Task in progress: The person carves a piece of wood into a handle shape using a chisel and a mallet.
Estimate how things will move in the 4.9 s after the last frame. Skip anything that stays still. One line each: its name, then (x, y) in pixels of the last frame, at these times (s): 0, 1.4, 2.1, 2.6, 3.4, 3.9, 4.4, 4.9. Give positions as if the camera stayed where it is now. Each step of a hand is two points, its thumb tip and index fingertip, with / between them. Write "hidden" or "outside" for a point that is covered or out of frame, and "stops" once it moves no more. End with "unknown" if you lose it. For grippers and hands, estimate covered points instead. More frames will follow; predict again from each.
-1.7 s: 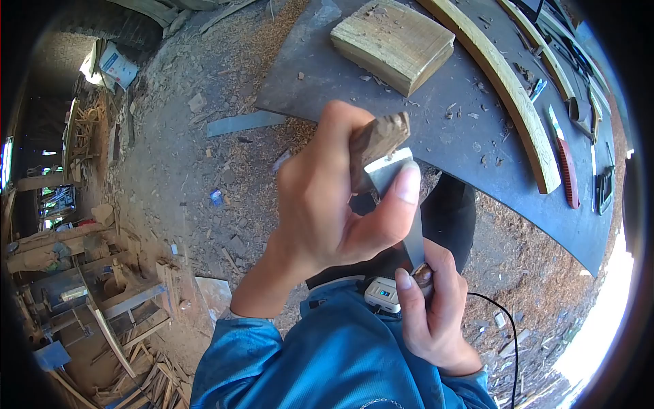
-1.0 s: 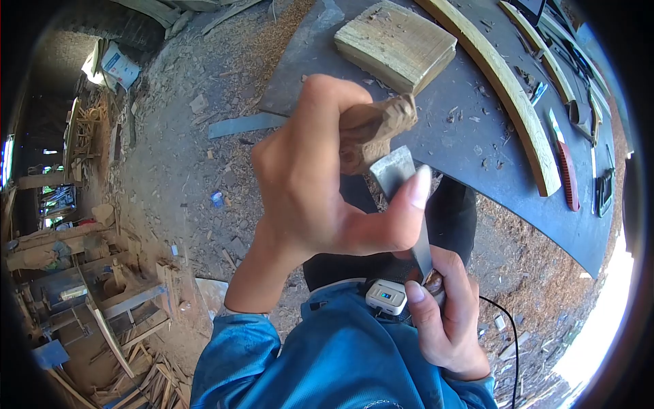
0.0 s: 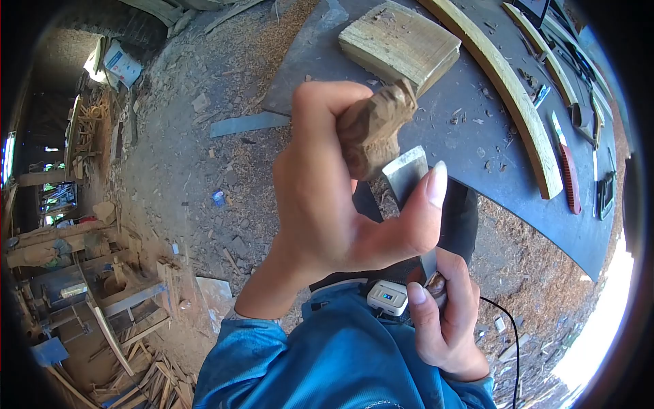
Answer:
brown carved wooden handle piece: (372, 128) (358, 132) (353, 155) (387, 143) (380, 133) (382, 134) (417, 137) (398, 128)
flat chisel with wooden handle: (427, 258) (408, 260) (413, 258) (435, 255) (427, 250) (424, 253) (432, 265) (433, 258)
left hand: (418, 178)/(373, 120) (418, 177)/(345, 104) (439, 214)/(367, 133) (428, 191)/(384, 114) (415, 182)/(377, 119) (416, 173)/(378, 119) (440, 184)/(412, 128) (430, 177)/(398, 110)
right hand: (399, 291)/(415, 251) (385, 305)/(395, 264) (388, 292)/(403, 256) (419, 295)/(424, 260) (405, 294)/(415, 255) (397, 286)/(412, 248) (399, 295)/(416, 255) (407, 301)/(417, 261)

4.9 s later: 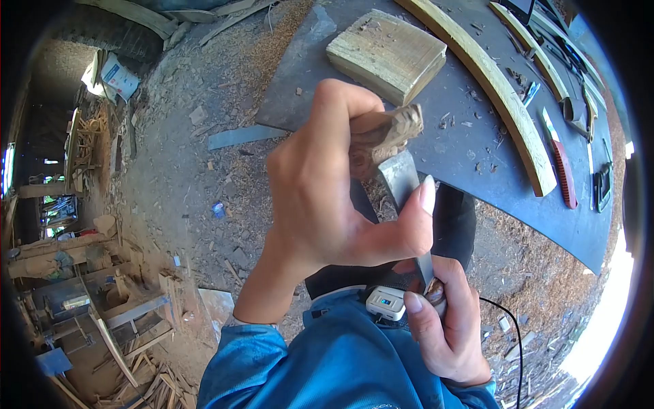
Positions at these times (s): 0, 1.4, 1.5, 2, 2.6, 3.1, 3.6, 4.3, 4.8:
brown carved wooden handle piece: (378, 138) (408, 134) (413, 135) (417, 146) (396, 139) (390, 175) (394, 157) (396, 182) (412, 143)
flat chisel with wooden handle: (424, 261) (434, 256) (440, 259) (429, 252) (425, 239) (436, 233) (433, 247) (443, 235) (517, 183)
left hand: (413, 182)/(377, 121) (444, 181)/(410, 119) (442, 176)/(408, 114) (449, 172)/(415, 149) (426, 157)/(400, 145) (444, 177)/(402, 162) (458, 176)/(415, 162) (456, 197)/(423, 173) (429, 180)/(410, 115)
right hand: (399, 304)/(408, 264) (410, 298)/(422, 261) (419, 301)/(427, 265) (400, 272)/(423, 240) (403, 274)/(412, 243) (405, 262)/(426, 231) (411, 281)/(418, 250) (412, 259)/(435, 228) (471, 199)/(471, 165)

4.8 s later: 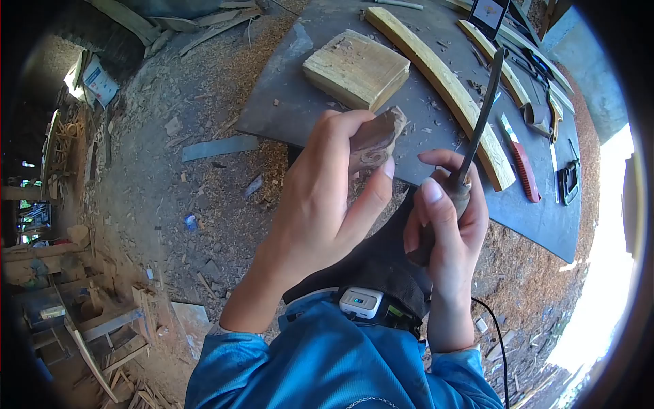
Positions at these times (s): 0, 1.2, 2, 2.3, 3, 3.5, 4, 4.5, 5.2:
brown carved wooden handle piece: (372, 140) (359, 29) (221, 50) (226, 77) (391, 125) (361, 101) outside outside outside
flat chisel with wooden handle: (465, 169) (476, 88) (405, 56) (470, 220) (528, 124) (522, 114) (435, 107) (398, 105) (419, 91)
left hand: (387, 169)/(370, 117) (305, 74)/(245, 37) (191, 32)/(224, 32) (195, 67)/(238, 49) (391, 134)/(405, 107) (222, 141)/(256, 99) unknown
right hand: (424, 183)/(425, 159) (450, 89)/(433, 90) (376, 88)/(391, 102) (434, 238)/(442, 246) (487, 115)/(483, 93) (500, 104)/(480, 78) (445, 119)/(430, 92) (411, 125)/(395, 106) (444, 114)/(423, 93)

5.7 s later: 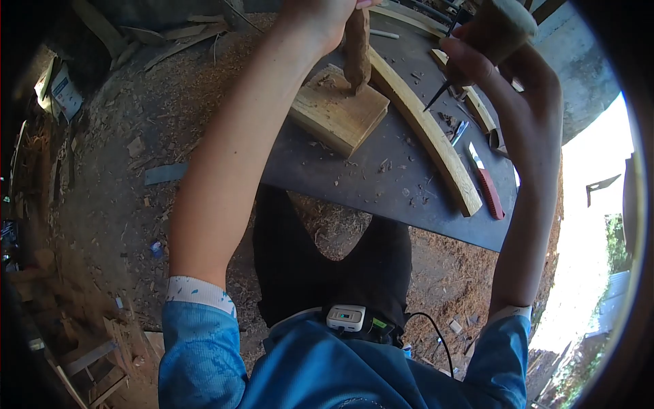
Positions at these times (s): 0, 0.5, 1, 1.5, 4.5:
brown carved wooden handle piece: (357, 36) (364, 48) (358, 52) (362, 63) (363, 62)
flat chisel with wooden handle: (457, 74) (408, 19) (389, 16) (402, 10) (391, 20)

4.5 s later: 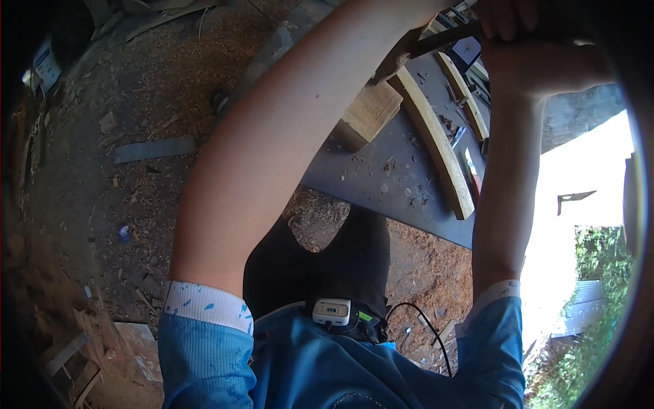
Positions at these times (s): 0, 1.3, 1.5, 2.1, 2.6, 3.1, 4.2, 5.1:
brown carved wooden handle piece: (396, 57) (400, 53) (408, 49) (416, 4) (406, 36) (392, 68) (441, 79) (433, 76)
flat chisel with wooden handle: (465, 32) (484, 40) (503, 42) (589, 113) (560, 60) (515, 52) (502, 46) (476, 38)

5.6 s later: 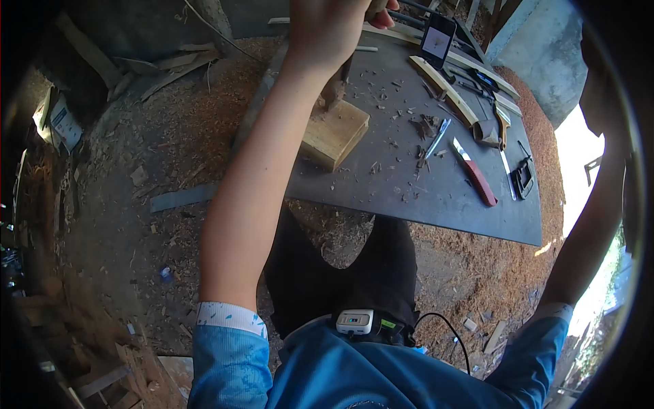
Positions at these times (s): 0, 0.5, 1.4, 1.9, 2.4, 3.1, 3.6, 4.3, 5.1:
brown carved wooden handle piece: (332, 88) (332, 88) (336, 95) (343, 96) (339, 100) (339, 108) (328, 99) (325, 101) (329, 110)
flat chisel with wooden handle: (349, 53) (349, 51) (355, 66) (360, 69) (358, 75) (360, 77) (356, 70) (351, 59) (352, 72)
long thick curved wooden stick (mallet): hidden hidden hidden hidden hidden (430, 72) (428, 80) (431, 64) (417, 78)
left hand: outside outside outside/(393, 8) outside/(399, 15) (401, 6)/(386, 32) outside/(382, 18) outside outside/(355, 18) (363, 21)/(360, 41)

